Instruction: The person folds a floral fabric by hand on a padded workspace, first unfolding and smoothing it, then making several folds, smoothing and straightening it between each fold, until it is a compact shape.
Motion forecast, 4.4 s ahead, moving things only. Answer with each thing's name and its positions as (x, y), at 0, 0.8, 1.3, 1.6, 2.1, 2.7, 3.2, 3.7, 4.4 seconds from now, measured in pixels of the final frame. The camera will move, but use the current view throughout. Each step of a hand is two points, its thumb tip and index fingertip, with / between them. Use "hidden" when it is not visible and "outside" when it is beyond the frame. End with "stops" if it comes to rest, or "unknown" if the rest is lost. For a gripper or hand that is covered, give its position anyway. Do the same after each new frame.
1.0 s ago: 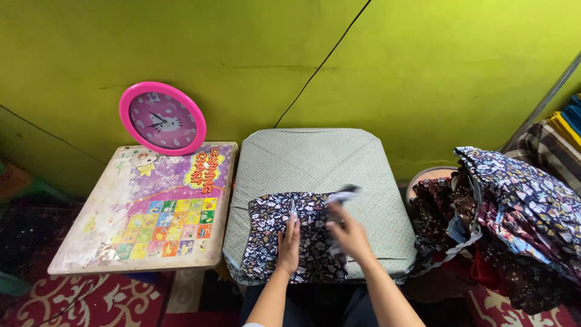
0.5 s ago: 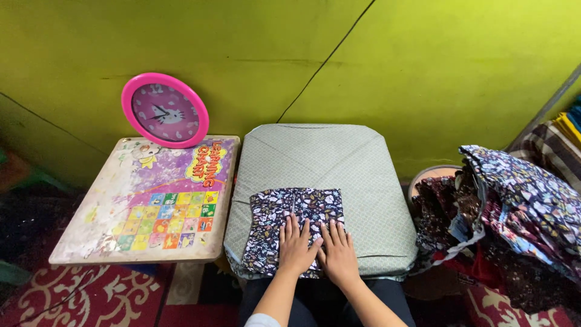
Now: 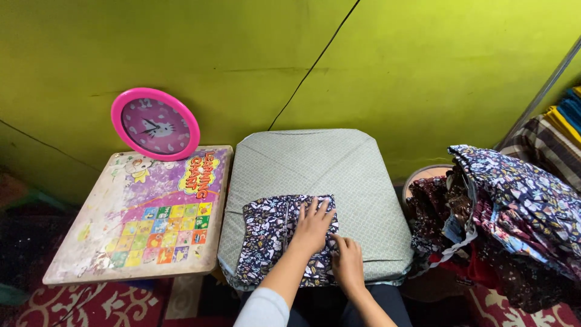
dark floral fabric garment: (289, 238) (296, 243) (297, 225) (324, 171) (317, 223) (318, 233) (318, 233) (317, 234) (237, 230)
left hand: (318, 229)/(332, 208) (285, 195)/(297, 191) (278, 178)/(290, 171) (270, 173)/(274, 171) (275, 267)/(278, 267) (315, 240)/(305, 220) (313, 246)/(292, 223) (292, 243)/(285, 226) (207, 226)/(204, 213)
right hand: (338, 257)/(333, 235) (347, 261)/(337, 238) (342, 233)/(343, 223) (373, 184)/(358, 173) (367, 257)/(352, 246) (319, 244)/(323, 225) (335, 240)/(350, 218) (352, 238)/(341, 219) (268, 236)/(258, 215)

